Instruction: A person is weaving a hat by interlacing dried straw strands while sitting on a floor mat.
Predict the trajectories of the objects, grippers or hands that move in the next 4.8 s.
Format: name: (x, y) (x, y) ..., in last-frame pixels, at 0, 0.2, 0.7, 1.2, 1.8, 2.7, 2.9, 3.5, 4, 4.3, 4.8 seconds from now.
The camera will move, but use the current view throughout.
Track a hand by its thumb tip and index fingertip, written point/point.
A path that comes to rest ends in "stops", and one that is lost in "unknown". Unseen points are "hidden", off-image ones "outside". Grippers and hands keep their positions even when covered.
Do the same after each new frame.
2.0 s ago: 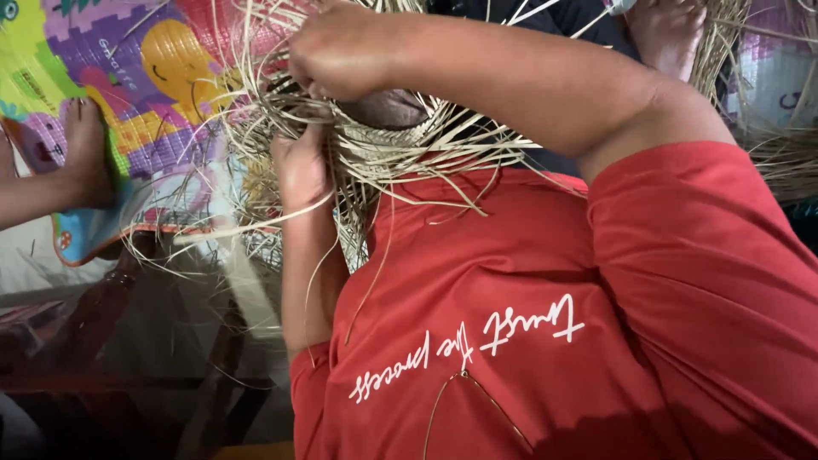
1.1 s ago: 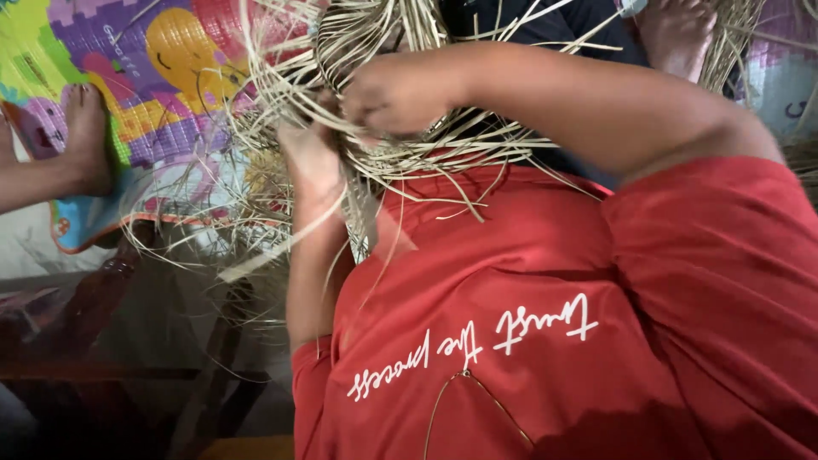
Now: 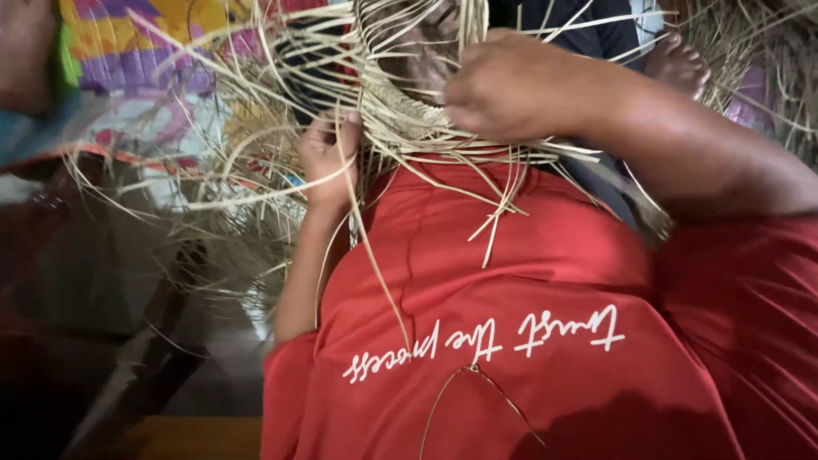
left hand: (356, 117)/(360, 118) (356, 113)/(357, 114) (354, 110)/(354, 109) (362, 105)/(362, 104) (367, 107)/(369, 110) (366, 98)/(365, 95) (374, 101)/(370, 100) (375, 103)/(363, 83) (364, 95)/(369, 96) (375, 97)/(364, 83) (352, 82)/(351, 77)
right hand: (453, 110)/(474, 109) (413, 81)/(396, 64) (431, 87)/(441, 72) (406, 100)/(382, 80) (383, 97)/(367, 93) (365, 89)/(367, 81) (366, 90)/(359, 81) (355, 94)/(349, 86) (371, 90)/(366, 84) (344, 92)/(344, 84) (381, 118)/(384, 112)

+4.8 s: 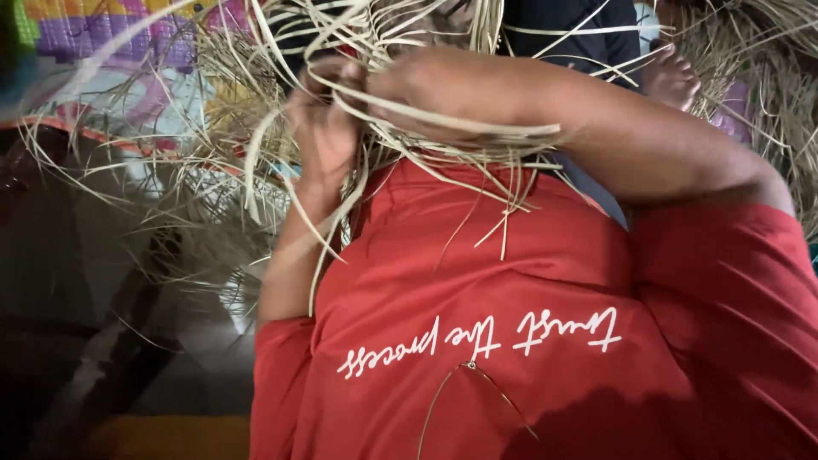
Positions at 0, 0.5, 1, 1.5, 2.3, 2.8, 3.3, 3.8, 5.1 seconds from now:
partly woven straw hat: (422, 70) (410, 69) (408, 74) (408, 77) (412, 78) (408, 65) (407, 44) stops
left hand: (350, 73)/(349, 69) (245, 98)/(246, 71) (355, 119)/(359, 122) (362, 123)/(365, 121) (365, 127)/(365, 125) (357, 123)/(358, 125) (353, 123)/(356, 121) (359, 103)/(356, 98) (370, 107)/(365, 90)
right hand: (382, 110)/(383, 106) (424, 116)/(435, 112) (409, 119)/(433, 111) (388, 113)/(378, 96) (373, 125)/(358, 119) (361, 127)/(346, 117) (357, 108)/(351, 102) (330, 123)/(347, 114) (340, 119)/(340, 108)

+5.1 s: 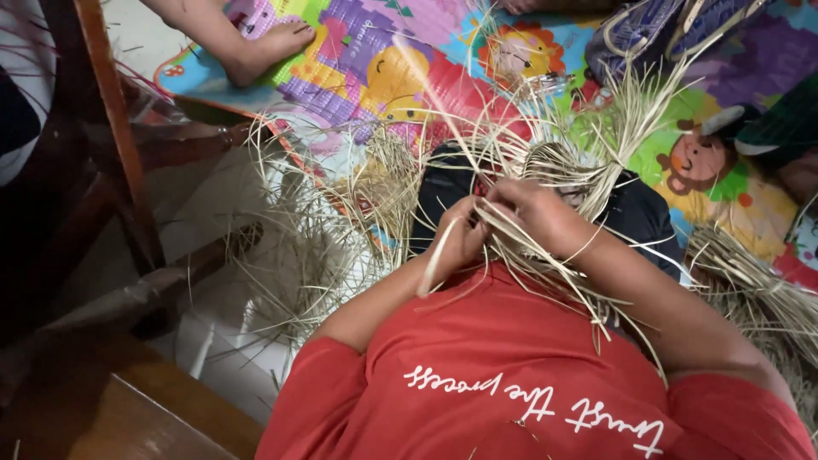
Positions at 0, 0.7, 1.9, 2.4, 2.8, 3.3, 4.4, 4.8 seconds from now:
partly woven straw hat: (547, 194) (538, 210) (531, 210) (527, 211) (530, 210) (532, 209) stops
left hand: (492, 218)/(494, 206) (440, 149)/(442, 155) (473, 231)/(476, 229) (474, 231)/(478, 231) (477, 231)/(481, 234) (478, 230)/(483, 231) (483, 236)/(482, 236) (479, 235)/(485, 229)
right hand: (489, 211)/(490, 205) (522, 254)/(520, 256) (505, 227)/(514, 225) (501, 229)/(505, 213) (500, 225)/(499, 215) (504, 228)/(508, 225) (493, 231)/(496, 225) (485, 226)/(484, 220)

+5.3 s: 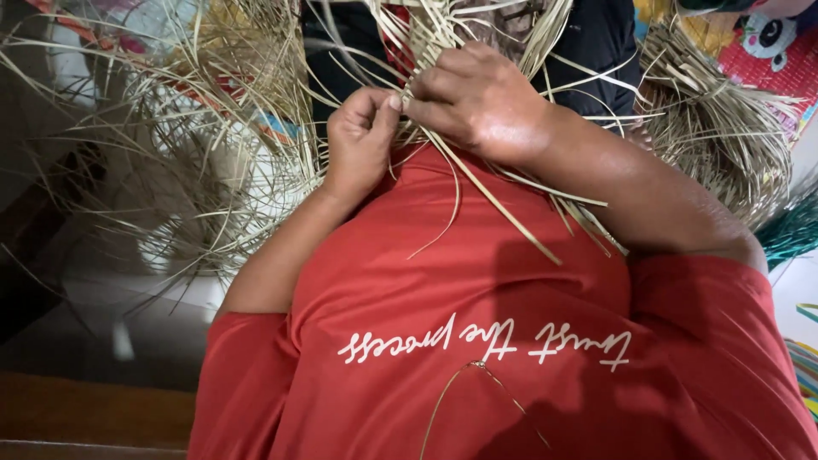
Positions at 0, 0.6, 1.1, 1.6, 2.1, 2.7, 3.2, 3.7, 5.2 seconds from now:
partly woven straw hat: (470, 56) (483, 53) (485, 54) (477, 54) (485, 60) (462, 57) (447, 48) (482, 33) (469, 82)
left hand: (398, 103)/(402, 108) (403, 107)/(406, 107) (402, 106)/(406, 108) (398, 105)/(403, 103) (394, 121)/(393, 111) (383, 79)/(368, 102) (365, 70)/(368, 118) (386, 85)/(385, 88) (389, 123)/(392, 124)
right hand: (424, 116)/(408, 103) (430, 104)/(433, 91) (421, 100)/(422, 88) (435, 119)/(417, 107) (394, 126)/(400, 115) (438, 146)/(446, 142) (429, 142)/(437, 131) (451, 139)/(453, 128) (447, 148)/(451, 143)

